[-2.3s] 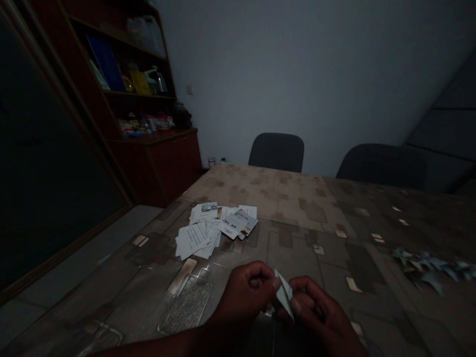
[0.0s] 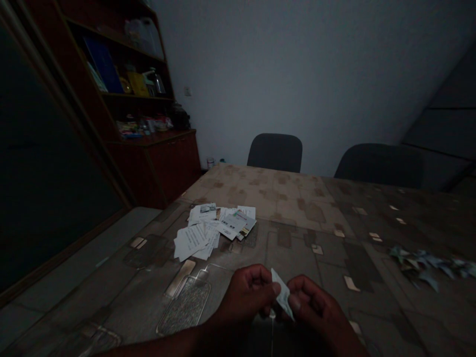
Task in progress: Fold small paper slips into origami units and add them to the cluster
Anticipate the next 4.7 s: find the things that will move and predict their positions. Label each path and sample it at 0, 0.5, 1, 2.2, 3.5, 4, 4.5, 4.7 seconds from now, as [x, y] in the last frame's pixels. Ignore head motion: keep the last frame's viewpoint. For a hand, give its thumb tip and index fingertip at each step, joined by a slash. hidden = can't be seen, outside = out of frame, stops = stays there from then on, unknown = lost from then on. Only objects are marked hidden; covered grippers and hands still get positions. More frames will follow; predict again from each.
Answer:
folded pale paper slip: [282, 293] [284, 289] [283, 287] [286, 295] [290, 293] [297, 313] [265, 299] [265, 299]
left hand: [286, 284]/[271, 293] [287, 287]/[269, 288] [287, 282]/[279, 288] [289, 288]/[275, 282] [286, 291]/[279, 283] [293, 299]/[283, 285] [266, 269]/[266, 259] [268, 278]/[268, 265]
right hand: [291, 295]/[289, 305] [294, 297]/[295, 305] [295, 306]/[287, 304] [296, 300]/[291, 296] [296, 296]/[294, 291] [290, 300]/[291, 295] [286, 300]/[285, 298] [286, 312]/[274, 291]

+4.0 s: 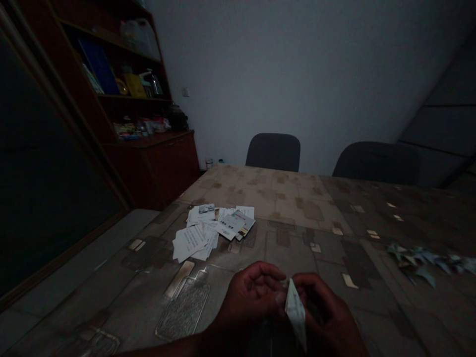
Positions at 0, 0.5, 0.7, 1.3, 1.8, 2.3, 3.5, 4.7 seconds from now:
folded pale paper slip: [295, 311] [264, 299] [264, 299] [266, 293] [273, 279] [277, 280] [277, 287] [280, 286]
left hand: [291, 298]/[282, 283] [265, 268]/[264, 258] [267, 277]/[267, 265] [260, 301]/[269, 291] [267, 283]/[264, 284] [274, 289]/[263, 291] [274, 295]/[268, 286] [278, 292]/[270, 286]
right hand: [289, 298]/[289, 293] [285, 298]/[285, 296] [285, 311]/[273, 290] [279, 296]/[268, 284] [289, 267]/[284, 268] [280, 287]/[276, 281] [278, 291]/[275, 289] [277, 291]/[277, 286]

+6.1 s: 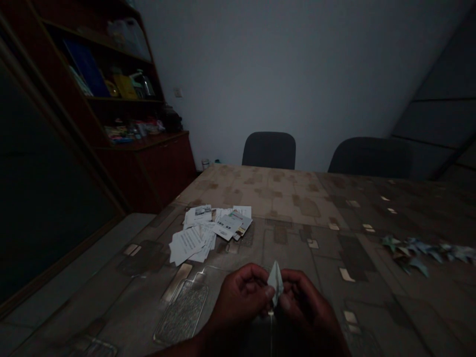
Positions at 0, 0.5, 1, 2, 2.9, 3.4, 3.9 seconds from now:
left hand: [276, 289]/[267, 289] [272, 279]/[270, 290] [278, 292]/[266, 291] [278, 288]/[265, 290] [275, 283]/[273, 291] [278, 285]/[268, 295] [272, 277]/[270, 295]
right hand: [278, 292]/[273, 285] [279, 288]/[273, 285] [279, 289]/[273, 287] [275, 295]/[277, 296] [283, 287]/[278, 286] [280, 290]/[283, 301] [279, 282]/[286, 299]

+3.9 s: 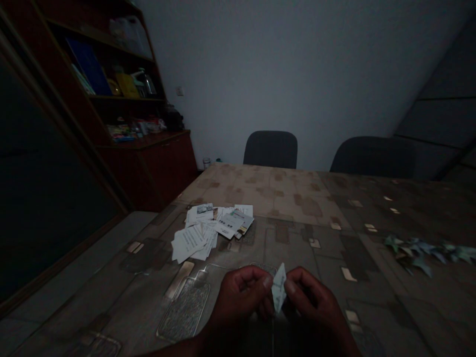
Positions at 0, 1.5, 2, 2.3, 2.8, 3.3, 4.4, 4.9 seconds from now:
left hand: [274, 276]/[272, 293] [276, 285]/[272, 285] [279, 297]/[273, 284] [279, 296]/[274, 282] [281, 297]/[274, 283] [280, 291]/[273, 285] [275, 279]/[262, 268] [276, 280]/[265, 262]
right hand: [281, 280]/[288, 298] [283, 283]/[279, 290] [282, 285]/[279, 289] [279, 288]/[279, 288] [279, 292]/[277, 289] [280, 293]/[277, 291] [277, 285]/[281, 288] [277, 286]/[278, 291]

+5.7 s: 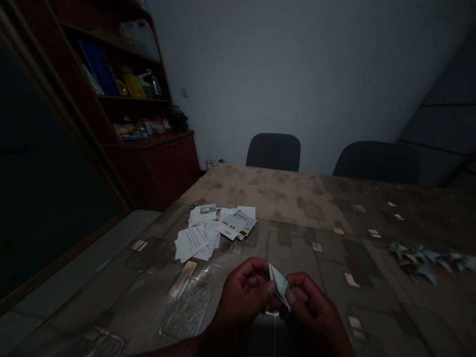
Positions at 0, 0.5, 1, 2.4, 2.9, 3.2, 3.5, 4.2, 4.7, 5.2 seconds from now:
folded pale paper slip: [280, 286] [279, 287] [282, 288] [282, 285] [280, 287] [280, 289] [280, 291] [283, 300] [284, 310] [288, 320]
left hand: [281, 282]/[271, 277] [282, 283]/[271, 278] [281, 283]/[273, 275] [287, 296]/[277, 292] [283, 290]/[273, 292] [280, 285]/[274, 286] [280, 286]/[273, 284] [270, 297]/[280, 305] [278, 311]/[292, 320] [278, 317]/[291, 326]
right hand: [285, 287]/[282, 296] [285, 287]/[282, 297] [287, 289]/[280, 301] [283, 290]/[284, 300] [281, 293]/[284, 303] [285, 296]/[286, 305] [287, 301]/[286, 308] [290, 309]/[283, 317] [294, 310]/[289, 314] [296, 309]/[285, 310]

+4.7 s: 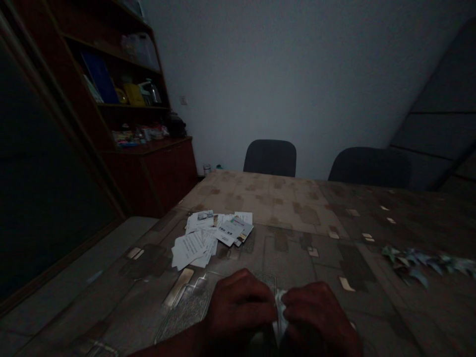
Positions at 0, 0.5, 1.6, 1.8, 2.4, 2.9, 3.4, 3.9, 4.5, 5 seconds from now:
folded pale paper slip: [280, 315] [284, 326] [276, 294] [276, 293] [272, 302] [273, 298] [273, 307] [276, 304] [278, 307] [282, 306]
left hand: [273, 316]/[287, 325] [274, 323]/[287, 331] [273, 299]/[271, 302] [274, 295]/[271, 293] [273, 288]/[266, 294] [267, 288]/[266, 290] [270, 303]/[267, 307] [267, 319]/[276, 310] [268, 314]/[275, 307] [267, 318]/[272, 313]
right hand: [290, 315]/[284, 320] [292, 315]/[281, 315] [279, 297]/[284, 305] [276, 296]/[280, 303] [271, 301]/[281, 307] [278, 293]/[281, 305] [282, 297]/[278, 297] [285, 296]/[281, 302] [292, 314]/[283, 311] [299, 326]/[289, 318]

